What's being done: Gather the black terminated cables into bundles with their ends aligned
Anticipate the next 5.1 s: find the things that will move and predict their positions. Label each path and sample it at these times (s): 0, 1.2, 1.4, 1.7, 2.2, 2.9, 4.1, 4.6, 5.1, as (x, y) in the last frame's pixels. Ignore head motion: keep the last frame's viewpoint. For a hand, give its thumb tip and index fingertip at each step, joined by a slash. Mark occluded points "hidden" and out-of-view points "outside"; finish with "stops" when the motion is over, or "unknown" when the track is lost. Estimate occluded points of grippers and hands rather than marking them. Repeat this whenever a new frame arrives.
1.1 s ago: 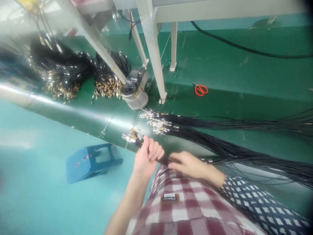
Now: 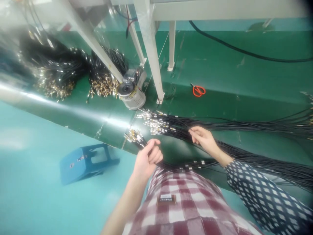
single black cable: (190, 130) (193, 156) hidden hidden hidden hidden hidden hidden hidden
single black cable: hidden hidden hidden hidden hidden hidden (175, 130) (183, 151) (185, 161)
left hand: (154, 140)/(160, 143) (163, 139)/(164, 144) (163, 138)/(164, 143) (163, 138)/(168, 143) (150, 137)/(153, 152) (154, 141)/(155, 153) (149, 142)/(149, 157) (154, 137)/(156, 134) (160, 137)/(163, 139)
right hand: (190, 132)/(189, 133) (192, 162)/(190, 159) (181, 156)/(178, 157) (169, 152)/(169, 160) (181, 135)/(182, 137) (177, 131)/(177, 130) (174, 130)/(174, 130) (184, 151)/(185, 155) (184, 160)/(185, 162)

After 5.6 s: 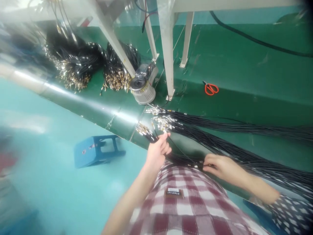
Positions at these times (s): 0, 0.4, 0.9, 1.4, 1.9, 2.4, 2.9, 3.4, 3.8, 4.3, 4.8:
single black cable: hidden hidden (186, 131) (190, 137) (184, 151) (186, 163) hidden hidden hidden hidden hidden
single black cable: hidden hidden hidden hidden hidden hidden hidden (189, 146) (183, 151) (181, 153) hidden
left hand: (166, 132)/(169, 135) (166, 134)/(171, 135) (159, 134)/(160, 150) (166, 132)/(170, 132) (173, 136)/(175, 135) (167, 135)/(170, 136) (160, 134)/(161, 150) (172, 131)/(171, 134) (174, 135)/(176, 133) (167, 135)/(169, 137) (160, 134)/(160, 147)
right hand: (198, 165)/(199, 168) (172, 147)/(174, 155) (186, 131)/(186, 131) (189, 139)/(190, 139) (182, 153)/(184, 154) (183, 165)/(185, 166) (181, 129)/(182, 129) (188, 150)/(191, 152) (182, 154)/(184, 157) (179, 155)/(181, 161) (185, 128)/(185, 130)

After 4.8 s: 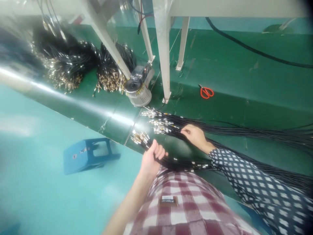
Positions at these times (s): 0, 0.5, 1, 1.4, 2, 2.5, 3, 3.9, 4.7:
bundle of black terminated cables: (170, 164) (170, 161) (171, 163) (172, 161) (173, 161) (172, 161) (170, 158) (174, 158) (171, 160)
single black cable: (182, 132) (174, 155) hidden hidden hidden hidden hidden hidden hidden
single black cable: hidden hidden (180, 138) (187, 152) (188, 158) (191, 156) hidden hidden hidden
single black cable: hidden hidden hidden hidden hidden hidden (193, 141) (180, 144) hidden
left hand: (156, 139)/(157, 153) (166, 138)/(166, 146) (161, 139)/(161, 147) (169, 137)/(169, 138) (170, 137)/(171, 137) (164, 137)/(168, 136) (157, 137)/(159, 149) (172, 136)/(171, 138) (168, 136)/(169, 138)
right hand: (182, 132)/(182, 133) (174, 151)/(176, 155) (180, 141)/(182, 142) (186, 153)/(188, 154) (185, 156)/(188, 157) (189, 157)/(190, 162) (191, 142)/(193, 145) (178, 147)/(180, 148) (172, 147)/(174, 154)

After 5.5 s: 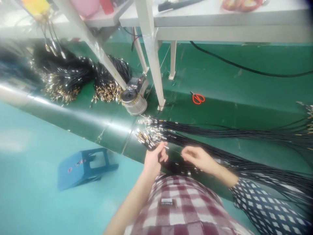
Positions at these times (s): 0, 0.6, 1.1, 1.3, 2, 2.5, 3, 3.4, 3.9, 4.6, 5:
single black cable: (181, 153) (188, 162) hidden hidden hidden hidden hidden hidden hidden hidden hidden
single black cable: hidden hidden hidden (181, 138) (189, 158) (170, 148) (174, 160) hidden hidden hidden hidden
single black cable: hidden hidden hidden hidden hidden hidden hidden hidden (174, 139) (183, 156) (182, 159)
left hand: (164, 142)/(165, 144) (163, 143)/(166, 145) (159, 145)/(161, 153) (154, 146)/(154, 161) (171, 142)/(170, 142) (169, 144)/(167, 147) (163, 143)/(165, 143) (158, 145)/(157, 159) (160, 145)/(154, 158) (165, 143)/(165, 141) (169, 146)/(169, 145)
right hand: (179, 154)/(180, 158) (190, 166)/(191, 168) (174, 153)/(179, 168) (180, 140)/(182, 143) (188, 160)/(190, 164) (172, 153)/(173, 157) (177, 161)/(176, 167) (173, 144)/(176, 144) (173, 141)/(173, 142) (181, 159)/(184, 159) (180, 162)/(184, 162)

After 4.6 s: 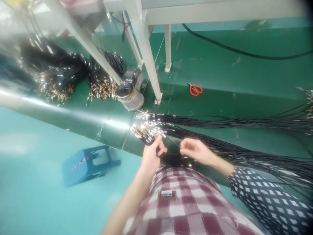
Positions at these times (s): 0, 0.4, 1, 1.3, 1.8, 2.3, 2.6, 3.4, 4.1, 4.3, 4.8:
single black cable: hidden hidden hidden hidden (177, 135) (184, 148) (183, 154) hidden hidden hidden hidden
single black cable: hidden hidden hidden hidden hidden hidden hidden hidden (182, 145) (183, 149) (167, 141)
left hand: (162, 136)/(163, 135) (166, 139)/(167, 138) (164, 138)/(166, 140) (161, 138)/(164, 142) (155, 138)/(156, 152) (168, 138)/(167, 138) (166, 139)/(167, 140) (159, 137)/(160, 146) (161, 136)/(161, 134) (166, 137)/(165, 138) (165, 137)/(166, 139)
right hand: (179, 151)/(182, 151) (178, 154)/(182, 153) (185, 154)/(183, 152) (168, 154)/(172, 162) (178, 135)/(180, 136) (181, 152)/(186, 153) (178, 153)/(182, 153) (168, 148)/(170, 154) (181, 146)/(184, 148) (181, 152)/(185, 153) (169, 145)/(171, 149)

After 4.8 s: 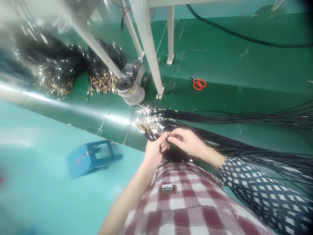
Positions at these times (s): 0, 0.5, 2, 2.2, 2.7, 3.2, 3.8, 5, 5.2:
single black cable: hidden hidden hidden hidden hidden hidden (179, 129) (183, 146) (195, 148)
left hand: (167, 133)/(168, 135) (164, 134)/(166, 136) (171, 138)/(169, 138) (169, 137)/(165, 138) (164, 135)/(162, 137) (155, 136)/(155, 150) (156, 133)/(156, 146) (165, 135)/(166, 136) (164, 136)/(166, 136)
right hand: (171, 141)/(173, 145) (176, 148)/(177, 153) (177, 145)/(179, 147) (170, 144)/(173, 148) (185, 149)/(184, 150) (176, 132)/(178, 132) (179, 130)/(179, 132) (185, 148)/(186, 152) (195, 151)/(193, 149)

